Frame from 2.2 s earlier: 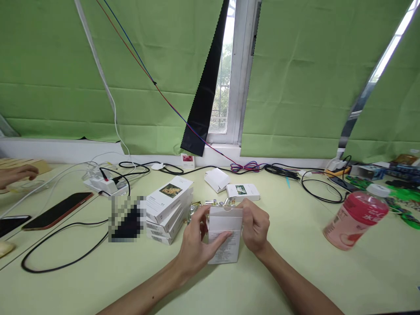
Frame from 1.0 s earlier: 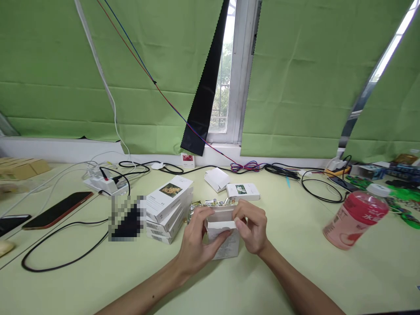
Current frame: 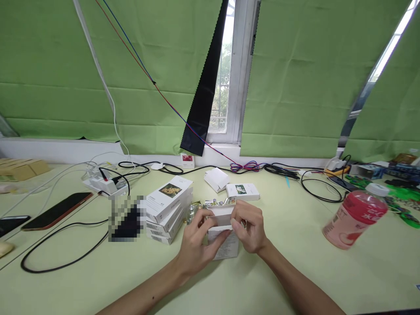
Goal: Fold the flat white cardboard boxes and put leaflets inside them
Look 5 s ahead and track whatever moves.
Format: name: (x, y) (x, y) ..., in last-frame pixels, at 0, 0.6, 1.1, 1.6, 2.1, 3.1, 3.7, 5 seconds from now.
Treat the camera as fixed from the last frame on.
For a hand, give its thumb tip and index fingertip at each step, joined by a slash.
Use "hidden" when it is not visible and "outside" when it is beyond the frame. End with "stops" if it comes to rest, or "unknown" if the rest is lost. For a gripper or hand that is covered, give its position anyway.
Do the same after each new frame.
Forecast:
white cardboard box with green flower picture: (223, 234) (224, 234) (224, 234) (224, 234) (225, 235) (226, 235) (227, 238) (230, 241)
left hand: (224, 228)/(221, 230) (224, 229)/(224, 232) (212, 234)/(220, 239) (211, 229)/(216, 243) (212, 231)/(218, 239) (221, 234)/(219, 240) (217, 230)/(216, 241) (224, 242)/(228, 242)
right hand: (233, 220)/(242, 232) (242, 210)/(238, 232) (241, 209)/(239, 232) (240, 210)/(239, 232) (241, 211)/(240, 232) (252, 202)/(242, 223) (251, 201)/(244, 223) (250, 197)/(246, 224)

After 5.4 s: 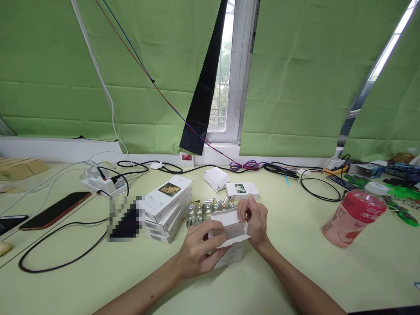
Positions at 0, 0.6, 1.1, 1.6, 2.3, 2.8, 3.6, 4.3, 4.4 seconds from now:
left hand: (226, 241)/(227, 242) (227, 242)/(230, 238) (227, 242)/(230, 240) (226, 243)/(228, 241) (225, 241)/(229, 242) (225, 241)/(230, 241) (225, 240)/(228, 237) (219, 236)/(221, 220) (224, 238)/(223, 220)
right hand: (249, 196)/(245, 222) (249, 196)/(244, 223) (249, 196)/(244, 223) (248, 196)/(243, 222) (247, 194)/(243, 221) (246, 194)/(241, 221) (252, 191)/(246, 218) (256, 187)/(252, 216) (256, 187)/(252, 216)

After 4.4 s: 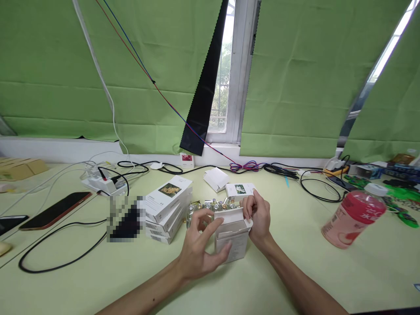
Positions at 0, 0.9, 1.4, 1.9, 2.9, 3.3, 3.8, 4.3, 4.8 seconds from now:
white cardboard box with green flower picture: (232, 239) (231, 240) (231, 240) (226, 237) (219, 228) (220, 225) (221, 219) (225, 208) (230, 201)
left hand: (225, 239)/(223, 221) (228, 238)/(222, 215) (229, 241)/(227, 222) (222, 233)/(216, 219) (213, 221)/(200, 200) (211, 218)/(198, 201) (209, 214)/(196, 200) (211, 215)/(196, 199) (232, 259)/(232, 265)
right hand: (256, 188)/(252, 216) (254, 188)/(253, 216) (252, 189)/(252, 215) (250, 188)/(244, 206) (228, 196)/(206, 221) (228, 196)/(207, 216) (229, 197)/(211, 198) (237, 191)/(219, 188) (237, 192)/(234, 186)

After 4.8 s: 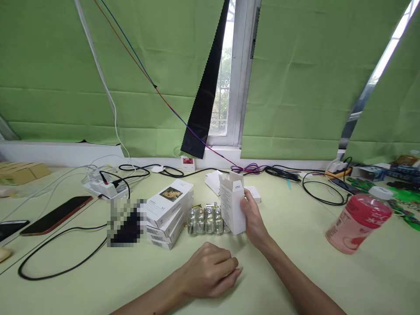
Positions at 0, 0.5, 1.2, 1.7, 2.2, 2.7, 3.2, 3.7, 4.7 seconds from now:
white cardboard box with green flower picture: (233, 206) (236, 204) (258, 186) (251, 190) (253, 200) (255, 203) (258, 209) (258, 211) (267, 219)
left hand: (236, 266)/(235, 272) (237, 265)/(231, 274) (238, 267)/(228, 279) stops
right hand: (240, 197)/(236, 190) (240, 197)/(241, 188) (265, 179)/(263, 176) (248, 197)/(254, 182) (254, 211)/(252, 189) (258, 216)/(255, 195) (265, 222)/(257, 200) (264, 224)/(254, 202) (258, 222)/(260, 203)

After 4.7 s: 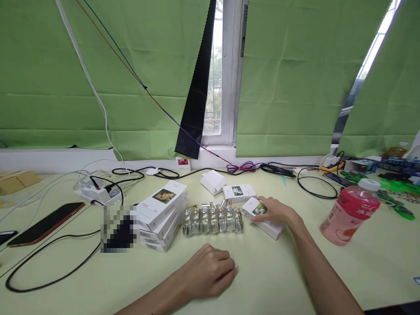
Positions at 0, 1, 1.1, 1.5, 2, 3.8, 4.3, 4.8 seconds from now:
white cardboard box with green flower picture: (262, 216) (258, 218) (258, 218) (257, 217) (256, 217) (240, 186) (247, 190) (247, 190)
right hand: (253, 220)/(255, 201) (248, 207)/(255, 200) (249, 206)/(255, 200) (248, 204)/(255, 196) (243, 212)/(251, 196) (232, 192)/(237, 179) (220, 189)/(228, 175) (207, 186)/(214, 176)

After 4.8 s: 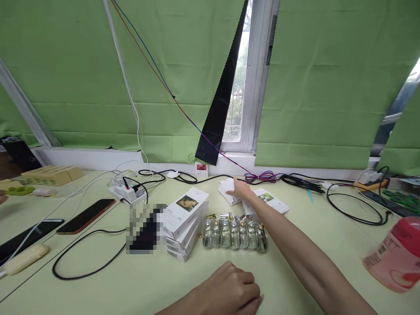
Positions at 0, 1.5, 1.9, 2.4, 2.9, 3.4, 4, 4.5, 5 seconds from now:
white cardboard box with white flower picture: (249, 207) (249, 207) (249, 207) (249, 207) (232, 180) (252, 192) (252, 215) (249, 217) (249, 217)
stack of white leaflets: (229, 191) (222, 204) (222, 204) (225, 207) stops
left hand: (258, 299)/(246, 302) (259, 299)/(247, 303) (259, 299)/(246, 303) (257, 299)/(246, 303) (259, 297)/(248, 305) (254, 272)/(257, 273) (240, 255)/(238, 251) (242, 254)/(237, 238) (238, 244)/(232, 221)
right hand: (227, 193)/(233, 183) (223, 215)/(220, 195) (222, 211)/(221, 192) (222, 199)/(226, 189) (232, 177)/(230, 182) (276, 183)/(242, 191) (269, 203)/(238, 212) (265, 207)/(246, 207) (266, 212)/(256, 202)

